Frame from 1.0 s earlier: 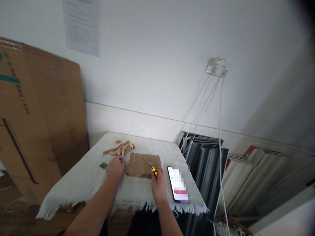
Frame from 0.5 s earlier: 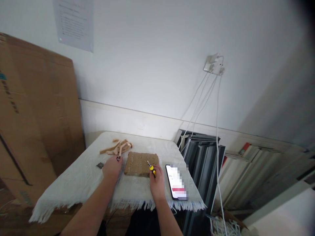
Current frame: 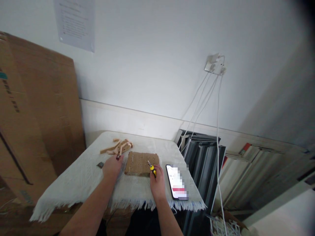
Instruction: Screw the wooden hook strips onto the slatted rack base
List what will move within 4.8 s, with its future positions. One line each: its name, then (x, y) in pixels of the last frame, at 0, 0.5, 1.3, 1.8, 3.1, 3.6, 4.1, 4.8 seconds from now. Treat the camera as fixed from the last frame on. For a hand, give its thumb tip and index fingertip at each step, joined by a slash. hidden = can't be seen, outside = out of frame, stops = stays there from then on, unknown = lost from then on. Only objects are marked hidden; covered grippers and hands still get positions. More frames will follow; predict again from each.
yellow and black screwdriver: (153, 168) (152, 169) (153, 169) (152, 170) (142, 149) (144, 152) (142, 154) (140, 155)
pale wooden hook strip with holes: (122, 147) (121, 148) (122, 149) (126, 147) (135, 164) (138, 162) (133, 162) (133, 162)
left hand: (122, 155)/(119, 159) (121, 153)/(120, 159) (118, 156)/(120, 162) (121, 159)/(124, 161) (137, 153)/(137, 154) (133, 156)/(137, 155) (132, 158)/(138, 154) (132, 158)/(137, 155)
right hand: (153, 172)/(152, 168) (153, 172)/(152, 167) (153, 172)/(151, 168) (152, 173)/(151, 170) (139, 154)/(140, 153) (140, 158)/(138, 155) (137, 163)/(138, 160) (138, 161)/(133, 155)

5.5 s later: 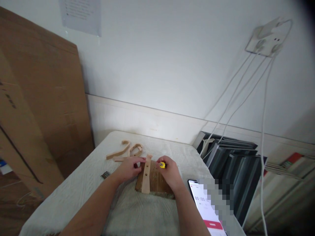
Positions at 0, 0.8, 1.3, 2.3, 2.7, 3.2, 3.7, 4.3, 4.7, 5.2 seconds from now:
yellow and black screwdriver: (161, 165) (160, 159) (110, 169) (107, 176) (146, 171) (162, 155) (162, 153) (162, 153) (160, 153) (164, 155)
small dark metal screw: hidden hidden hidden (93, 175) (130, 151) (142, 153) (146, 161) (149, 164) stops
left hand: (140, 169)/(147, 163) (108, 156)/(114, 151) (90, 177)/(97, 172) (94, 172)/(96, 173) (128, 152)/(130, 152) (141, 154)/(141, 153) (145, 161)/(147, 163) (148, 163)/(150, 165) (147, 165)/(149, 165) (148, 166)/(150, 165)
right hand: (159, 164)/(158, 165) (155, 166)/(154, 166) (106, 174)/(105, 172) (103, 185)/(101, 181) (139, 178)/(136, 175) (159, 155)/(157, 155) (160, 155)/(157, 156) (160, 156)/(161, 152) (160, 156)/(159, 152) (166, 153)/(165, 151)

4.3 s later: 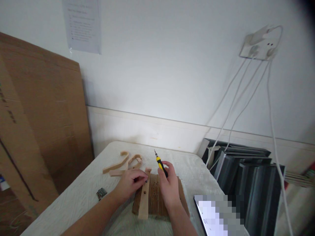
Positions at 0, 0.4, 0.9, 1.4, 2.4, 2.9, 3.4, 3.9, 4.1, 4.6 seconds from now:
right hand: (160, 169)/(160, 164) (159, 169)/(159, 164) (165, 166)/(165, 163) (164, 167)/(166, 161) (162, 169)/(164, 156) (160, 169)/(163, 155) (158, 169)/(163, 155) (155, 170)/(153, 167) (156, 171)/(152, 167) (154, 169)/(155, 166)

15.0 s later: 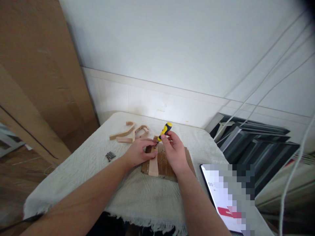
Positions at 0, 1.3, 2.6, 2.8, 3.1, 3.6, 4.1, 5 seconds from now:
yellow and black screwdriver: (165, 131) (163, 133) (157, 131) stops
left hand: (157, 152)/(158, 146) (156, 152)/(159, 147) (155, 154)/(156, 148) (155, 150)/(156, 149) (156, 139)/(155, 137) (158, 137)/(157, 136) stops
right hand: (162, 136)/(162, 134) (162, 134)/(161, 133) (161, 122)/(158, 123) (163, 122)/(160, 123) (162, 122)/(159, 123) (166, 123)/(160, 124) (162, 123)/(161, 122) (160, 124)/(160, 125)

